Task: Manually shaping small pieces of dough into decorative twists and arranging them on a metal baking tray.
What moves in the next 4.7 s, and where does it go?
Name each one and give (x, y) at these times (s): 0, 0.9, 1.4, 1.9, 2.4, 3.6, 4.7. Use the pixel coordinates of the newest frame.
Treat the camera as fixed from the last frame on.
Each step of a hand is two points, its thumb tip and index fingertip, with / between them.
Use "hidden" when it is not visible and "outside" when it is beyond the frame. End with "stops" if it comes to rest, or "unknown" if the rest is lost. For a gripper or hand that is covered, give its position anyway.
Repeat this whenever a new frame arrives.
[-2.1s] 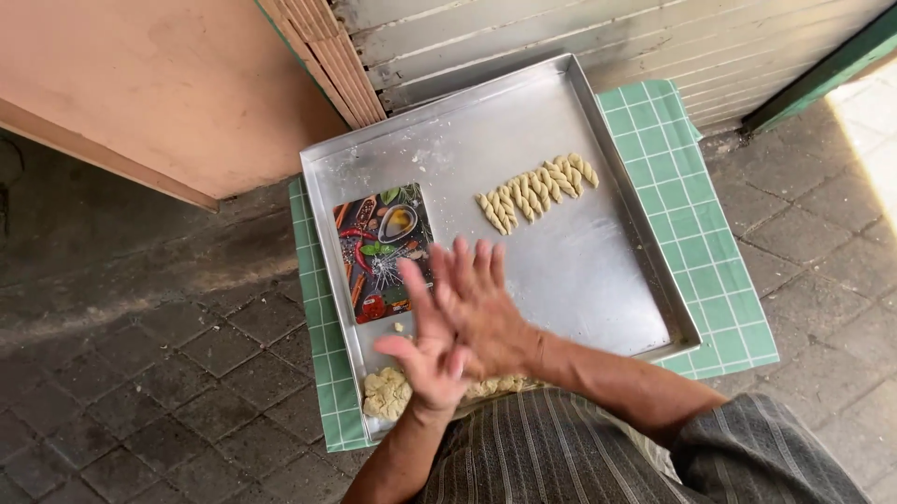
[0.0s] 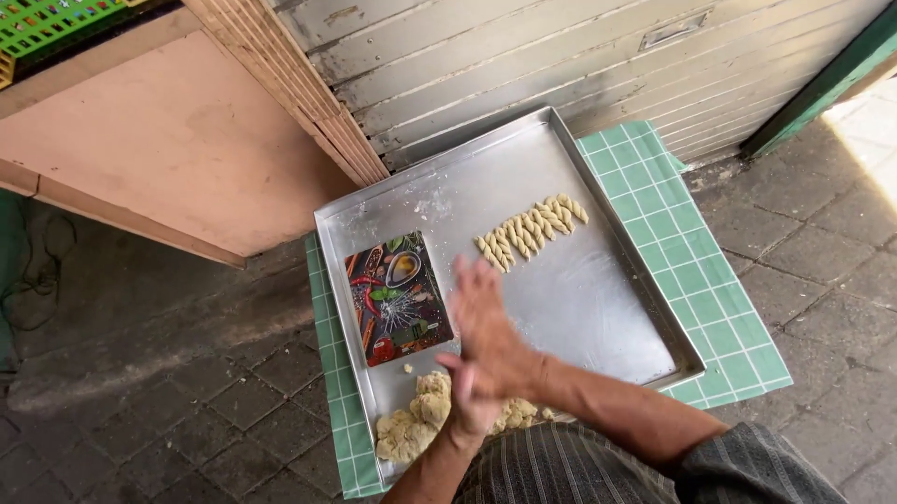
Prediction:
small piece of pale dough: hidden hidden (511, 329) (527, 306) stops
left hand: (404, 331)/(431, 294) (410, 315)/(455, 276) (456, 303)/(491, 278) (522, 313)/(519, 309) (526, 315)/(524, 311) (525, 312)/(525, 303) (525, 315)/(522, 315)
right hand: (443, 406)/(415, 302) (485, 313)/(473, 247) (507, 339)/(509, 323) (537, 306)/(529, 305) (540, 312)/(537, 309) (531, 312)/(529, 305) (529, 315)/(527, 314)

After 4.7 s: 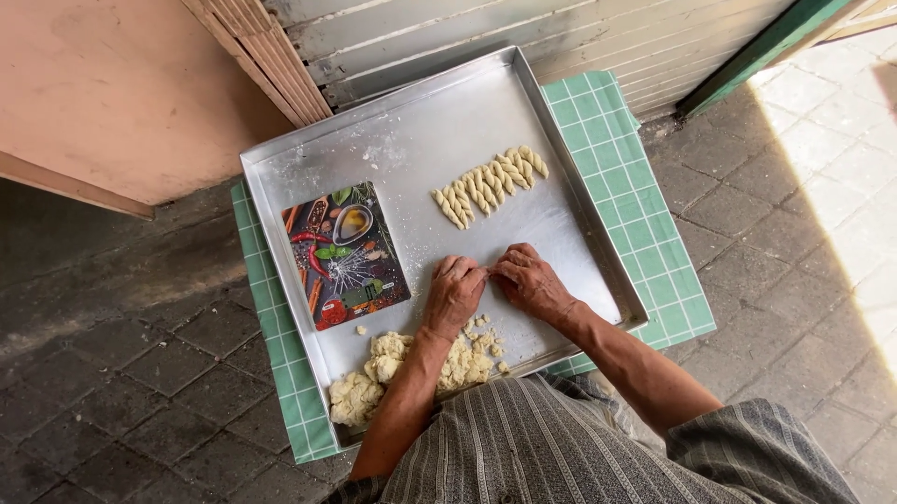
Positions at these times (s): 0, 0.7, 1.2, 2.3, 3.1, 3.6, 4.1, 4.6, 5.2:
left hand: (485, 276)/(482, 275) (481, 278)/(477, 277) (480, 276)/(473, 276) (472, 272)/(467, 268) (482, 267)/(479, 267) (482, 271)/(479, 268) (479, 271)/(477, 262) (477, 277)/(470, 265) (474, 274)/(468, 262)
right hand: (492, 276)/(490, 276) (491, 279)/(489, 277) (488, 278)/(489, 276) (495, 269)/(493, 266) (489, 267)/(489, 268) (486, 271)/(486, 268) (498, 265)/(494, 262) (498, 273)/(499, 264) (495, 269)/(494, 256)

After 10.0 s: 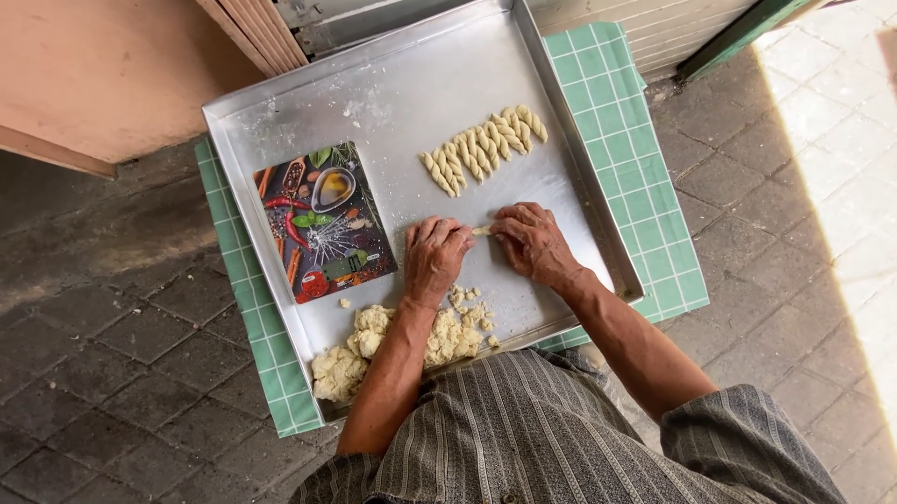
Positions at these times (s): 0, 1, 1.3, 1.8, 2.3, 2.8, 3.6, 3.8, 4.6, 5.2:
small piece of pale dough: (481, 231) (468, 232) (469, 237) (479, 237) (480, 231) (481, 227) (477, 227) (469, 227) (461, 233) (469, 228)
left hand: (474, 239)/(467, 232) (461, 234)/(459, 229) (466, 237)/(459, 235) (469, 246)/(465, 237) (469, 239)/(467, 233) (469, 230)/(464, 228) (467, 236)/(462, 226) (460, 231)/(459, 229) stops
right hand: (492, 235)/(491, 232) (473, 233)/(475, 229) (475, 237)/(477, 233) (487, 238)/(486, 232) (490, 234)/(489, 228) (495, 225)/(493, 224) (486, 226)/(486, 221) (478, 231)/(475, 229) stops

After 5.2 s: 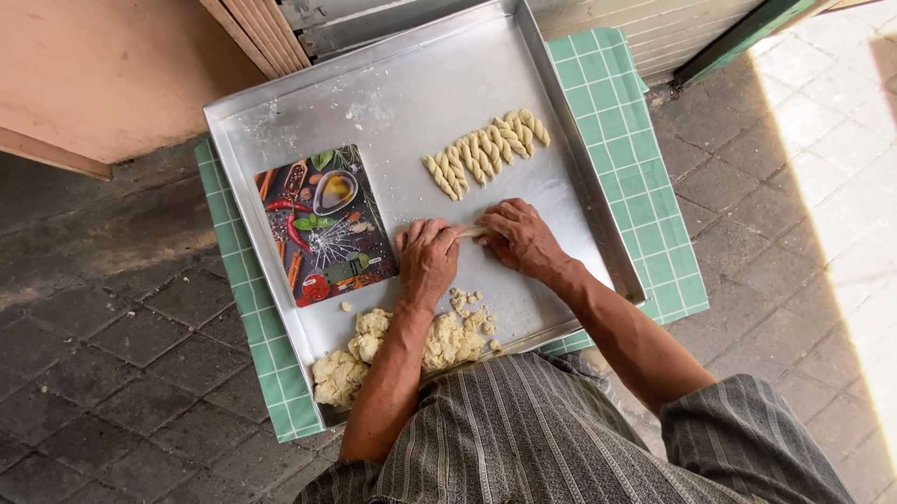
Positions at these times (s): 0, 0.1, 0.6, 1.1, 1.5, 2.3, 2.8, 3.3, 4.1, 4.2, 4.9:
small piece of pale dough: (471, 232) (472, 233) (483, 231) (490, 229) (494, 230) (490, 237) (489, 231) (484, 226) (458, 230) stops
left hand: (458, 238)/(457, 233) (462, 241)/(462, 231) (472, 238)/(473, 232) (485, 237)/(482, 229) (488, 231)/(483, 231) (489, 239)/(480, 239) (478, 240)/(472, 228) (466, 237)/(461, 226) (451, 237)/(449, 222) (449, 236)/(448, 227) (450, 232)/(451, 232)
right hand: (476, 238)/(475, 229) (482, 238)/(480, 232) (485, 238)/(485, 227) (495, 232)/(492, 230) (505, 238)/(500, 236) (498, 240)/(498, 234) (505, 235)/(505, 235) (510, 229)/(506, 224) (469, 234)/(469, 227) stops

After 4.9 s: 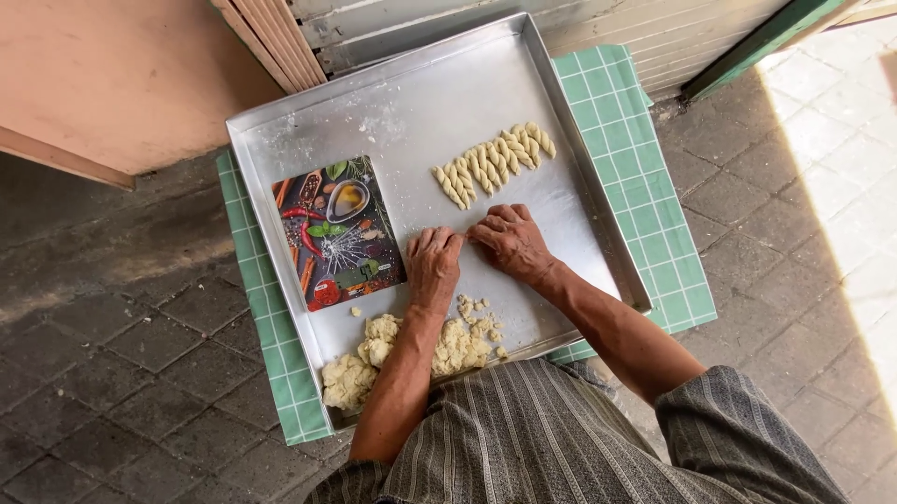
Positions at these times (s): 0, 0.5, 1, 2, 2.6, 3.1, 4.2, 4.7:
small piece of pale dough: (467, 238) (493, 243) (501, 244) (503, 235) (502, 250) (494, 246) (483, 258) (484, 252)
left hand: (459, 238)/(460, 238) (480, 247)/(475, 245) (489, 249)/(483, 243) (500, 249)/(489, 244) (501, 255)/(499, 249) (484, 261)/(480, 246) (477, 262)/(477, 252) (472, 259)/(476, 252)
right hand: (474, 235)/(474, 238) (507, 243)/(508, 238) (519, 244)/(519, 238) (516, 240)/(512, 239) (506, 251)/(504, 245) (507, 248)/(504, 244) (490, 259)/(485, 258) (492, 253)/(492, 253)

